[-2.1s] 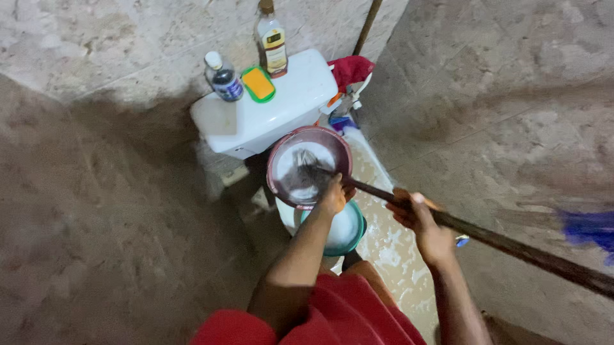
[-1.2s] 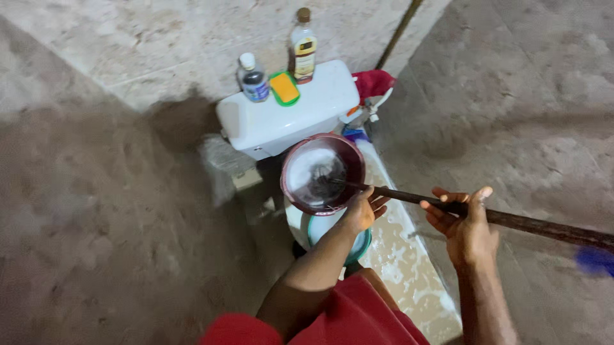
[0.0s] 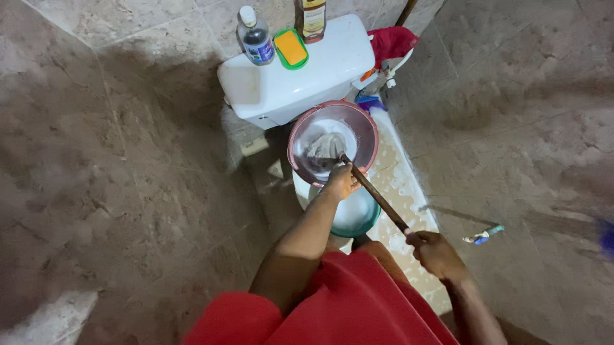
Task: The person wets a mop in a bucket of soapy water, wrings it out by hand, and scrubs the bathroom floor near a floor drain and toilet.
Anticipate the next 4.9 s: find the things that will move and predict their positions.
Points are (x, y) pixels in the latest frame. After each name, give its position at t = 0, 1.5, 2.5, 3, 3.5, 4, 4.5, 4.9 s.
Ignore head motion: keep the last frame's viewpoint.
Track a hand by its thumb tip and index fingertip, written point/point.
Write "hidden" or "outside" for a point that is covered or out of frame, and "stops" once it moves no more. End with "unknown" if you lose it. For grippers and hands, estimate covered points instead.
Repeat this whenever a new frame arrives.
string mop with wooden handle: (368, 188) (351, 172) (348, 190) (352, 192) (344, 194) (338, 188) (323, 192) (320, 196)
left hand: (351, 162)/(356, 164) (295, 185)/(326, 183) (346, 144)/(335, 154) (318, 144)/(339, 145) (336, 136)/(341, 141) (327, 132)/(332, 136) (315, 137)/(315, 134) (309, 135)/(301, 134)
right hand: (408, 235)/(407, 246) (353, 149)/(318, 162) (346, 172)/(322, 181) (368, 186)/(328, 195) (359, 178)/(321, 182) (336, 165)/(322, 177) (315, 170)/(306, 176) (298, 162)/(295, 172)

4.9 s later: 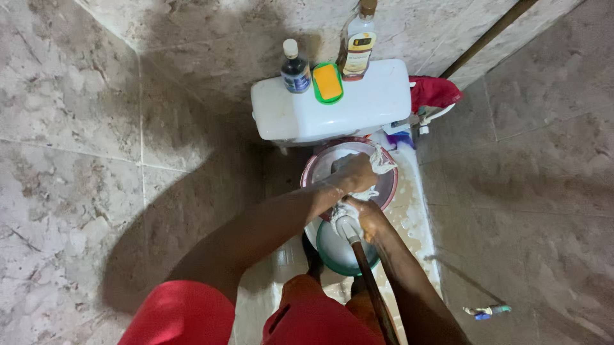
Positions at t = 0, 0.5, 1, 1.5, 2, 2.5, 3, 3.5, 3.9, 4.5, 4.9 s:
string mop with wooden handle: (352, 238) (344, 242) (348, 249) (346, 236) (373, 275) (354, 292) (323, 267) (316, 248) (326, 233) (341, 237) (347, 225)
left hand: (373, 179)/(363, 173) (368, 184)/(356, 179) (362, 190)/(354, 190) (360, 181)/(351, 154) (353, 188)/(388, 199) (384, 228)/(378, 231) (344, 199)/(344, 195) (328, 182)/(329, 175) (342, 170)/(345, 162) (365, 187)/(369, 178) (355, 152)/(355, 162)
right hand: (346, 196)/(337, 203) (336, 206)/(338, 205) (338, 209)/(336, 217) (352, 188)/(328, 199) (399, 228)/(348, 221) (365, 258)/(337, 254) (315, 220)/(310, 223) (301, 198)/(316, 205) (319, 184)/(330, 192) (343, 188)/(351, 197) (361, 178)/(344, 182)

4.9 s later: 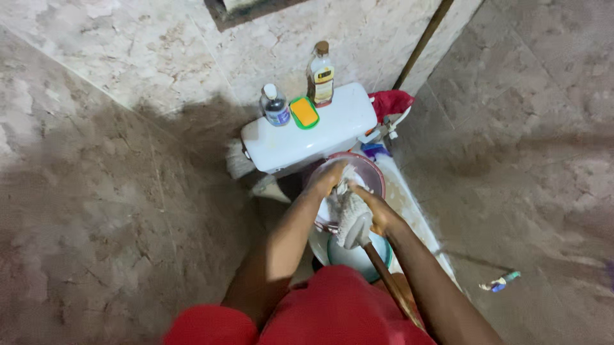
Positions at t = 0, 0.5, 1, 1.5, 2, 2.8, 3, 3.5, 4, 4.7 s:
string mop with wooden handle: (361, 235) (390, 208) (431, 223) (413, 258) (427, 294) (380, 309) (376, 307) (355, 285) (332, 279) (321, 254)
left hand: (341, 163)/(345, 171) (363, 170)/(368, 178) (380, 219)/(379, 222) (350, 237)/(348, 239) (348, 259)/(348, 258) (333, 305)/(335, 299) (327, 311)/(328, 304) (323, 332)/(327, 328) (322, 329)/(326, 323) (317, 312)/(322, 306)
right hand: (356, 188)/(342, 196) (417, 180)/(383, 184) (429, 226)/(429, 240) (403, 241)/(404, 251) (413, 279)/(415, 287) (390, 323)/(386, 321) (387, 321)/(387, 324) (350, 292)/(356, 283) (364, 317)/(364, 315) (352, 292)/(352, 283)

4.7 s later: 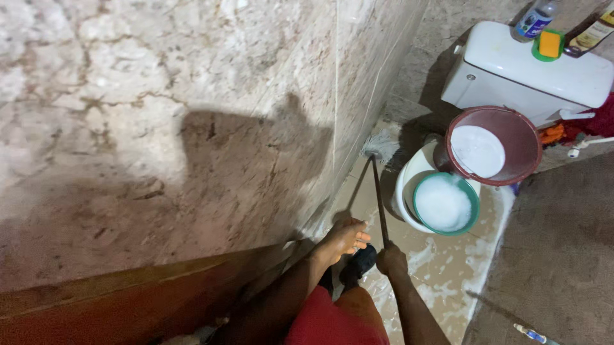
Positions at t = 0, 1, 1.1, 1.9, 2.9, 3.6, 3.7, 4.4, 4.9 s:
string mop with wooden handle: (380, 199) (376, 206) (376, 217) (376, 187) (361, 211) (382, 171) (378, 179) (386, 170) (381, 176)
left hand: (364, 223)/(363, 227) (361, 228)/(362, 232) (359, 226)/(360, 229) (361, 214)/(363, 216) (363, 218)/(363, 225) (354, 212)/(352, 214) (355, 216)/(353, 217) (355, 222)/(351, 225) (340, 223)/(339, 226)
right hand: (382, 248)/(385, 243) (380, 258)/(384, 252) (386, 281)/(388, 279) (363, 239)/(365, 236) (359, 292)/(370, 274) (369, 215)/(367, 232) (360, 230)/(352, 238) (365, 213)/(357, 218) (364, 202)/(361, 208)

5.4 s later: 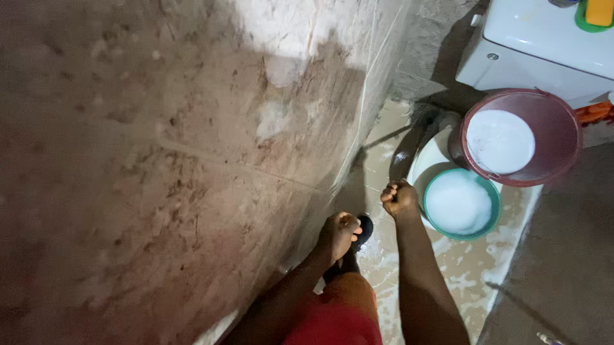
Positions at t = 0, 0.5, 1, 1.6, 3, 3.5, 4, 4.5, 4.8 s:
string mop with wooden handle: (413, 155) (396, 168) (390, 168) (396, 141) (389, 157) (388, 159) (393, 165) (393, 180) (398, 189)
left hand: (355, 222)/(355, 225) (350, 233)/(349, 235) (334, 210)/(344, 218) (324, 198)/(335, 198) (337, 206)/(340, 205) (344, 213)/(344, 210) (354, 220)/(352, 214) (357, 221)/(357, 218) (353, 229)/(354, 226)
right hand: (401, 181)/(399, 184) (376, 215)/(370, 222) (363, 200)/(360, 206) (384, 151)/(378, 155) (358, 200)/(351, 202) (339, 205)/(331, 215) (364, 208)/(362, 213) (372, 230)/(371, 233) (384, 247)/(389, 246)

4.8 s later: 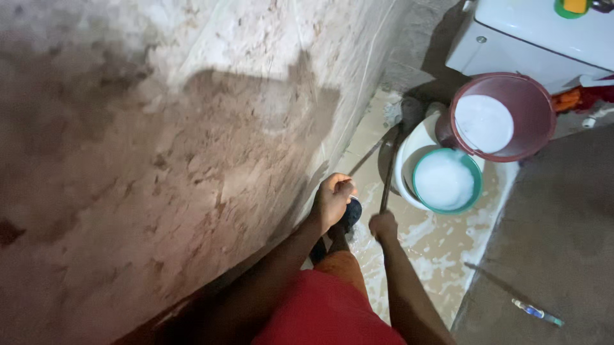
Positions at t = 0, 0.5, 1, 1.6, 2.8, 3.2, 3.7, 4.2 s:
string mop with wooden handle: (392, 161) (367, 220) (358, 220) (366, 230) (389, 309) (384, 342) outside (354, 293)
left hand: (352, 182)/(354, 182) (351, 221)/(353, 219) (335, 224)/(338, 222) (353, 261)/(356, 257) outside outside outside outside
right hand: (376, 216)/(380, 216) (371, 283)/(376, 282) (364, 296)/(371, 280) (369, 294)/(371, 289) outside outside outside outside

